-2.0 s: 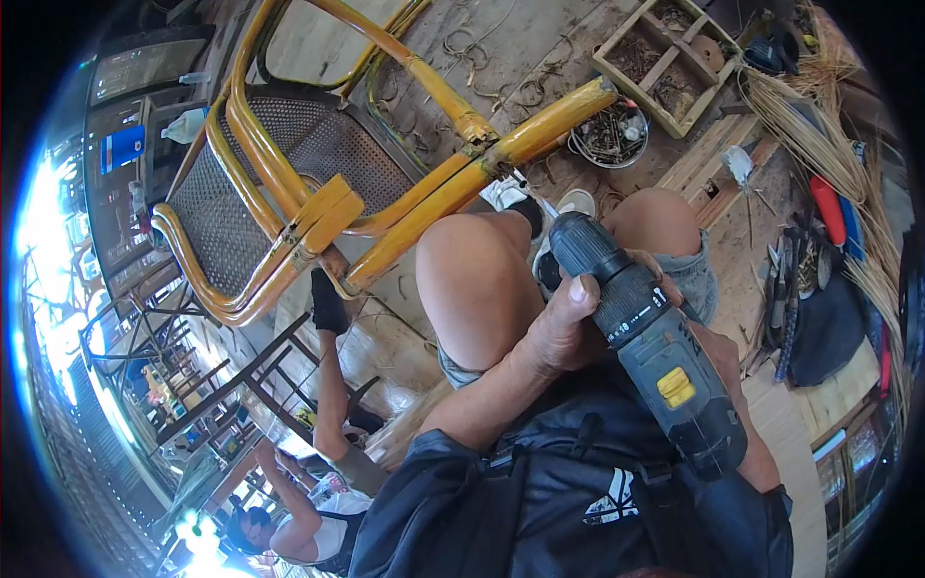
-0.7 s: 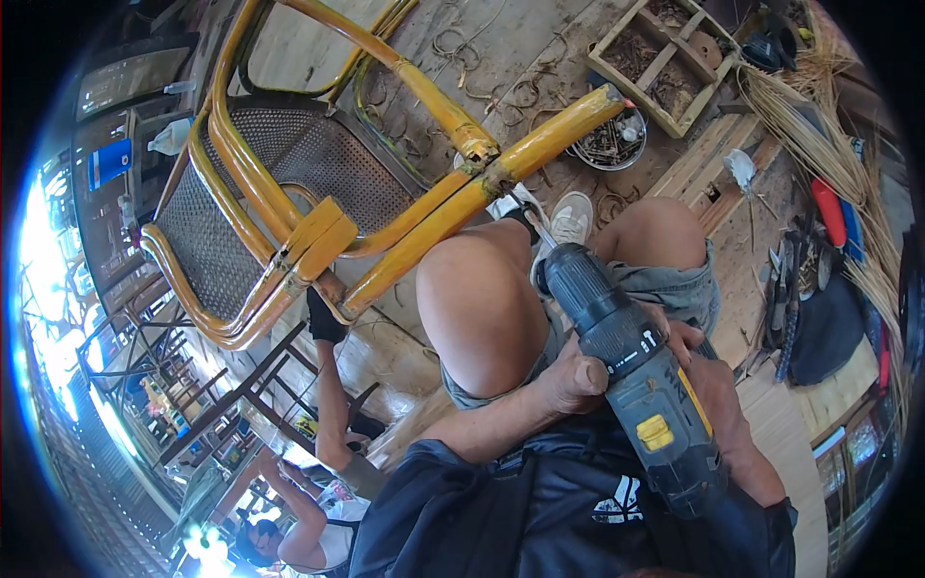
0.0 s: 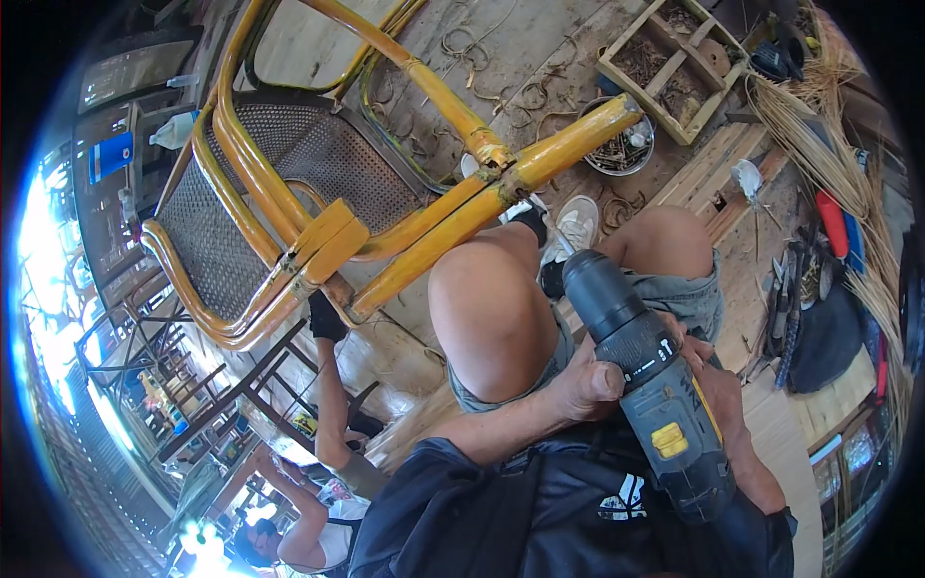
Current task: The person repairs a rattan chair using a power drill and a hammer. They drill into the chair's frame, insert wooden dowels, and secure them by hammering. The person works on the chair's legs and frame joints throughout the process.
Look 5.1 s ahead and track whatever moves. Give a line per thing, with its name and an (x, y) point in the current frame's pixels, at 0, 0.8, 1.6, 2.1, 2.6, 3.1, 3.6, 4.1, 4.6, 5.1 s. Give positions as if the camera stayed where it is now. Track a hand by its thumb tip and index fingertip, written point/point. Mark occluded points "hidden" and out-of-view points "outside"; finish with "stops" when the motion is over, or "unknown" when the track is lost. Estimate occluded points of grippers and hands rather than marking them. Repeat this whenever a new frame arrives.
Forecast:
black and yellow cordless drill: (653, 387) (651, 374) (668, 368) (657, 354) (655, 343) (642, 323) (749, 353) (732, 341) (721, 335) (749, 313)
yellow rattan chair: (340, 181) (340, 181) (340, 181) (340, 181) (340, 181) (340, 181) (340, 181) (340, 181) (340, 181) (320, 206)
left hand: (593, 387)/(679, 332) (584, 377)/(671, 320) (601, 350)/(687, 312) (567, 337)/(672, 287) (565, 326)/(671, 278) (544, 286)/(648, 261) (717, 383)/(720, 305) (522, 342)/(509, 317) (468, 284)/(442, 255) (488, 205)/(446, 173)
right hand: (659, 402)/(667, 341) (660, 395)/(664, 355) (674, 391)/(675, 329) (655, 382)/(666, 318) (661, 378)/(669, 308) (647, 354)/(641, 307) (727, 378)/(769, 331) (724, 372)/(761, 344) (727, 369)/(747, 344) (657, 100)/(629, 92)

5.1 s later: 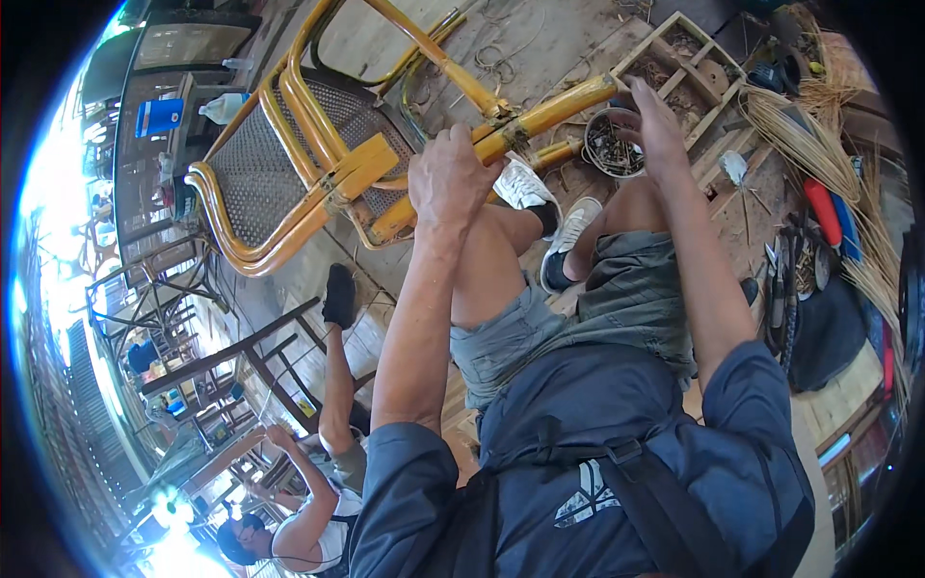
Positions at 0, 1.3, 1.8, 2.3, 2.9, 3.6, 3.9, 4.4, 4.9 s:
yellow rattan chair: (361, 144) (360, 142) (356, 140) (366, 133) (378, 107) (392, 73) (400, 75) (385, 90) (396, 74)
left hand: (498, 164)/(466, 135) (497, 162)/(467, 144) (502, 163)/(471, 142) (507, 163)/(485, 116) (516, 163)/(474, 136) (517, 142)/(504, 112) (508, 118)/(505, 117) (525, 113)/(516, 113) (491, 157)/(463, 137)
right hand: (639, 85)/(621, 85) (614, 77)/(592, 91) (632, 79)/(601, 82) (617, 87)/(597, 95) (625, 83)/(597, 81) (636, 67)/(601, 69) (635, 68)/(599, 68) (633, 70)/(599, 69) (658, 72)/(597, 75)

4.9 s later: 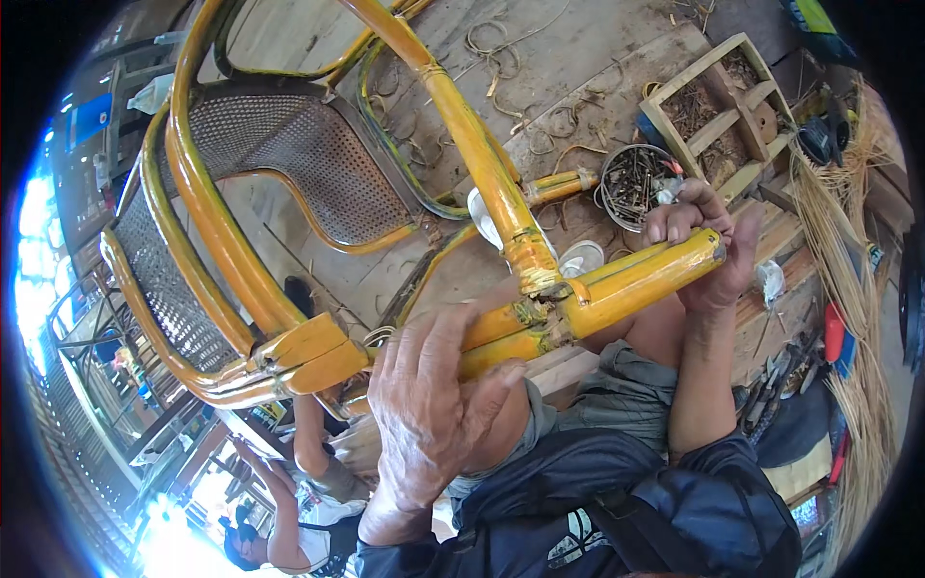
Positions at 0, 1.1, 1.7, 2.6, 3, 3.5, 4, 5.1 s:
yellow rattan chair: (340, 231) (352, 225) (348, 232) (338, 232) (365, 204) (362, 200) (355, 201) (330, 206)
left hand: (514, 354)/(470, 304) (493, 320)/(477, 312) (472, 323)/(466, 308) (381, 509)/(432, 406) (380, 497)/(433, 399) (387, 481)/(437, 394) (394, 454)/(433, 378) (461, 289)/(448, 313)
right hand: (766, 213)/(689, 189) (742, 257)/(708, 230) (755, 240)/(707, 214) (755, 205)/(718, 188) (753, 213)/(714, 190) (749, 221)/(698, 193) (748, 213)/(707, 186) (725, 224)/(688, 211)

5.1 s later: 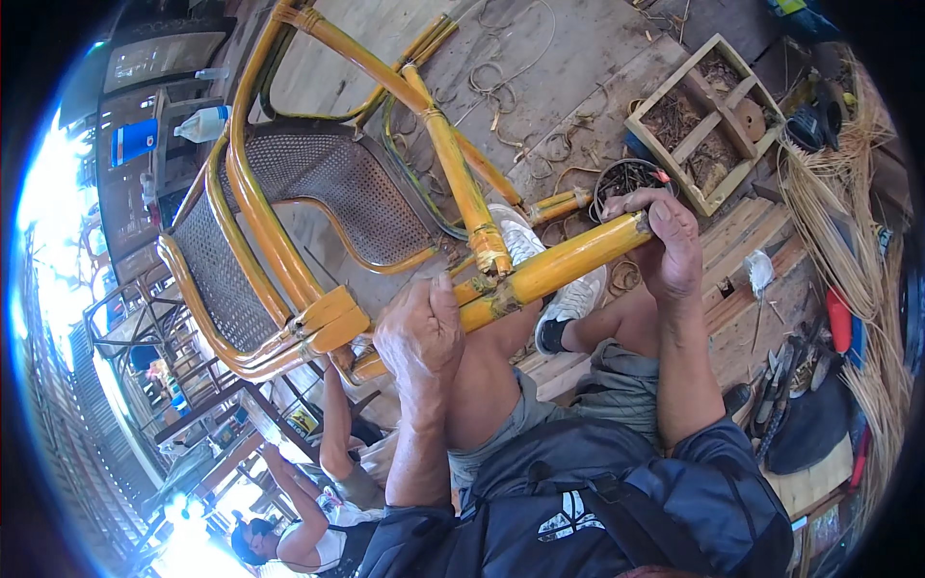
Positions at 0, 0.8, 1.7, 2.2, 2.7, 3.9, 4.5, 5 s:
yellow rattan chair: (347, 217) (338, 247) (329, 204) (322, 197) (341, 182) (301, 190) stops
left hand: (443, 279)/(438, 301) (433, 262)/(417, 272) unknown
right hand: (660, 207)/(627, 203) (636, 164)/(624, 164) (592, 167)/(592, 155) (558, 143)/(553, 138) (556, 137)/(548, 134) (543, 137)/(537, 132) (552, 138)/(545, 134) (553, 141)/(547, 138)

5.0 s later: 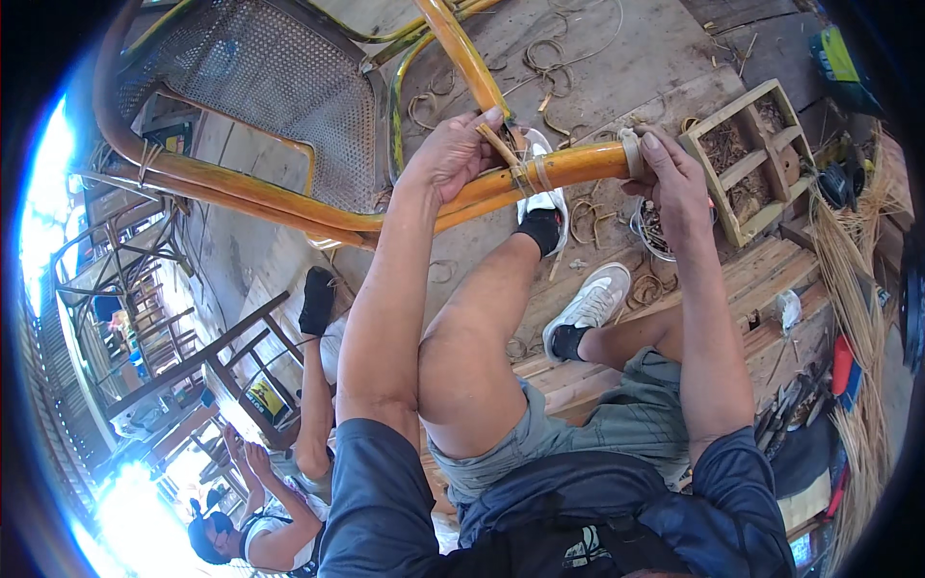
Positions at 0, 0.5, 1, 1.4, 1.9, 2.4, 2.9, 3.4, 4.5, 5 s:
yellow rattan chair: (330, 123) (329, 120) (323, 131) (321, 131) (343, 154) (390, 170) (393, 170) (387, 170) (355, 159) (354, 148)
left hand: (497, 108)/(509, 121) (488, 114)/(498, 128) (525, 138)/(514, 138) (512, 180)/(502, 175) (570, 263)/(562, 240) (476, 129)/(484, 140) (545, 158)/(547, 155) (544, 153)/(540, 153) (518, 153)/(530, 155) (502, 158)/(498, 164)
right hand: (650, 137)/(633, 132) (648, 136)/(633, 131) (650, 135)/(634, 130) (657, 135)/(638, 128) (665, 144)/(645, 140) (670, 146)/(653, 141) (670, 141)/(654, 142) (670, 143)/(654, 142) (659, 146)/(643, 143) (654, 136)/(641, 126)

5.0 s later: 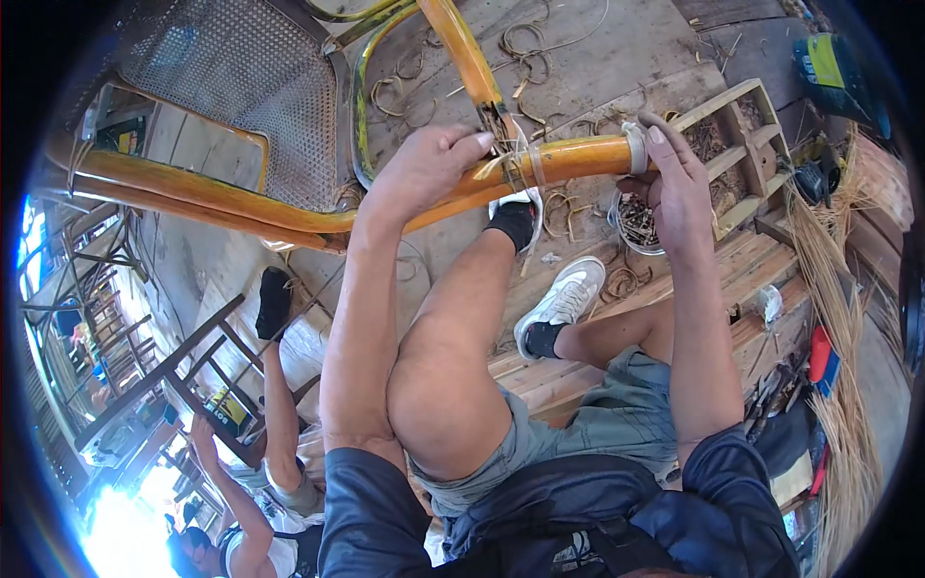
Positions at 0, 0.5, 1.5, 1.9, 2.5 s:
yellow rattan chair: (318, 130) (305, 107) (266, 14) (225, 11) (265, 51)
left hand: (487, 144)/(479, 152) (487, 186)/(443, 164) (465, 57)/outside outside (519, 149)/(425, 101)
right hand: (655, 130)/(638, 119) (711, 119)/(680, 95) outside unknown

